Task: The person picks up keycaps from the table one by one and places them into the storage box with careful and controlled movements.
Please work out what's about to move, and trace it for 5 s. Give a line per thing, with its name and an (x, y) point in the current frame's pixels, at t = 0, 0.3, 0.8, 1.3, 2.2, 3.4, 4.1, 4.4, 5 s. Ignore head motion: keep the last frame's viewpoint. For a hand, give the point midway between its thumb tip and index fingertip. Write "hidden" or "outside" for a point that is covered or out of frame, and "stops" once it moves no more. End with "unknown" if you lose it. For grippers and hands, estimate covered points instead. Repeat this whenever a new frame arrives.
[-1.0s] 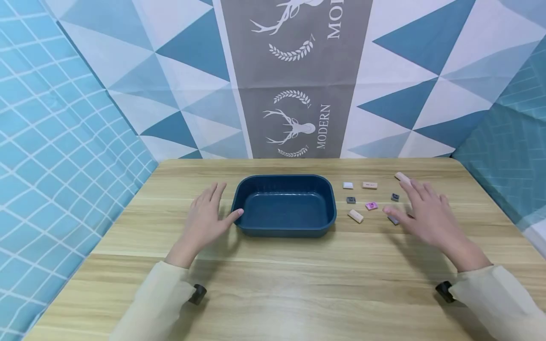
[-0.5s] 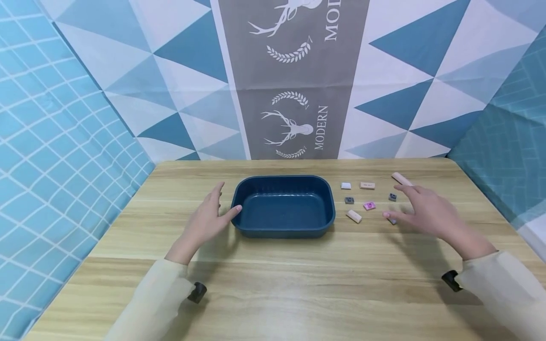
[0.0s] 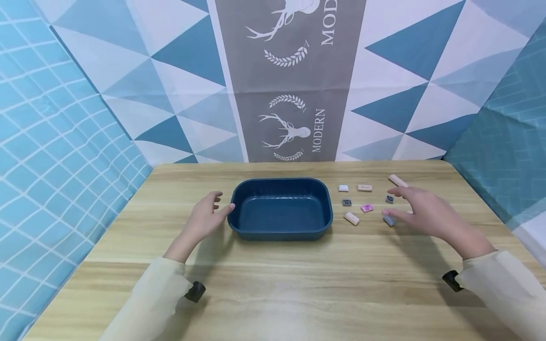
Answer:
right hand: (383, 203) (384, 201) (387, 202) (392, 205) (391, 215) (387, 224) stops

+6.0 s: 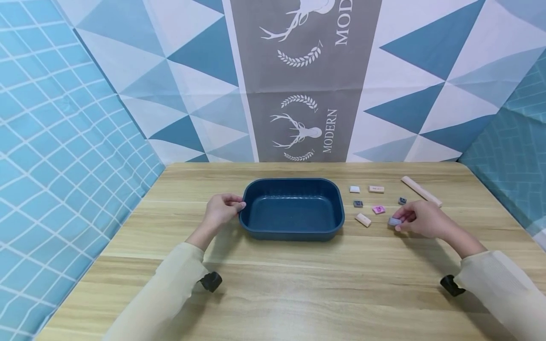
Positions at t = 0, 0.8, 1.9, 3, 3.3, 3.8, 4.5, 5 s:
gray-blue keycap: (395, 222) (391, 220) (387, 217) (382, 210) (381, 208) (376, 206) (365, 201) (358, 196)
right hand: (393, 227) (389, 224) (385, 222) (380, 214) (379, 213) (373, 211) (363, 206) (356, 201)

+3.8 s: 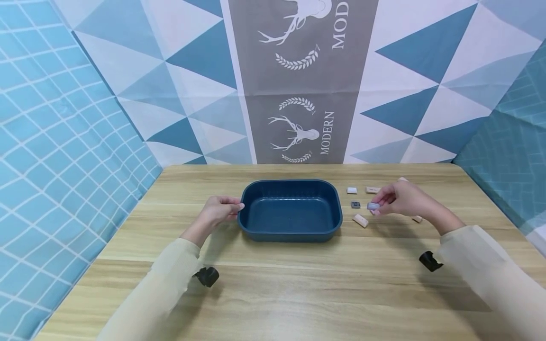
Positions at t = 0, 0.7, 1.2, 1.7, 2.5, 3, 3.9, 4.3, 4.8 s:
gray-blue keycap: (374, 207) (363, 202) (356, 197) (346, 194) (330, 193) (323, 193) (308, 189) (304, 193) (301, 194)
right hand: (371, 212) (360, 207) (354, 201) (345, 199) (330, 197) (321, 197) (307, 193) (303, 196) (299, 197)

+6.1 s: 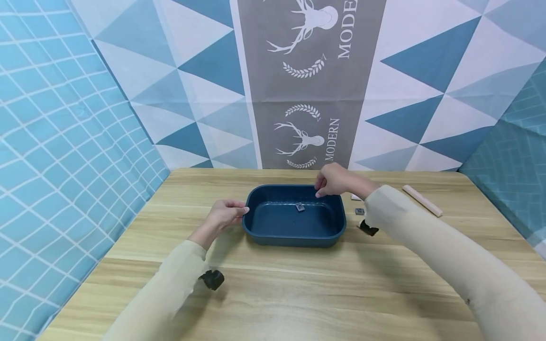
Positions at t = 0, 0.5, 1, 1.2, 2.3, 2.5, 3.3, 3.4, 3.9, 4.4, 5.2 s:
right hand: (313, 193) (324, 194) (338, 196) (345, 202) (357, 222) (358, 223) (363, 230) stops

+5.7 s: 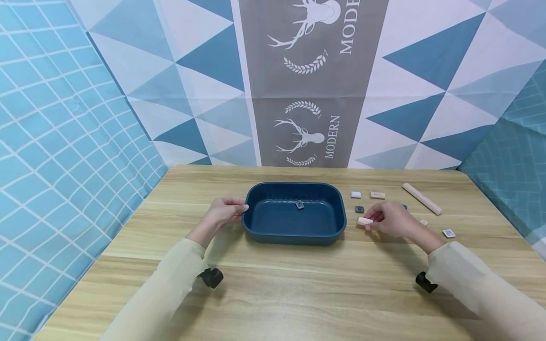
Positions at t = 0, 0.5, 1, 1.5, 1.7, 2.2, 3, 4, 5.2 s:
pale pink rectangular keycap: (365, 221) (367, 219) (368, 218) (368, 216) (368, 214) (367, 211) (364, 209) (360, 202) (353, 201)
right hand: (363, 226) (365, 225) (366, 223) (367, 221) (366, 219) (366, 217) (363, 215) (359, 207) (351, 207)

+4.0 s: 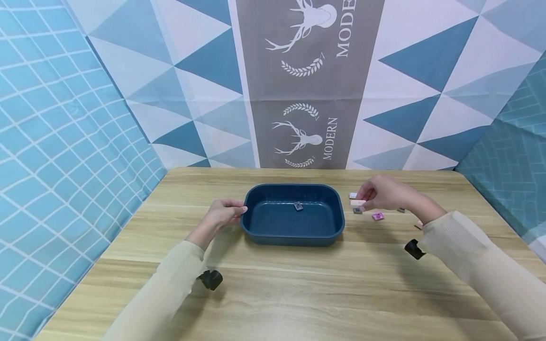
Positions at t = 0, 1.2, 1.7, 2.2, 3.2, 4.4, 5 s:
pale pink rectangular keycap: (357, 203) (350, 202) (348, 202) (343, 201) (332, 200) (317, 196) (310, 193)
right hand: (357, 208) (348, 208) (347, 207) (343, 206) (332, 203) (318, 198) (311, 196)

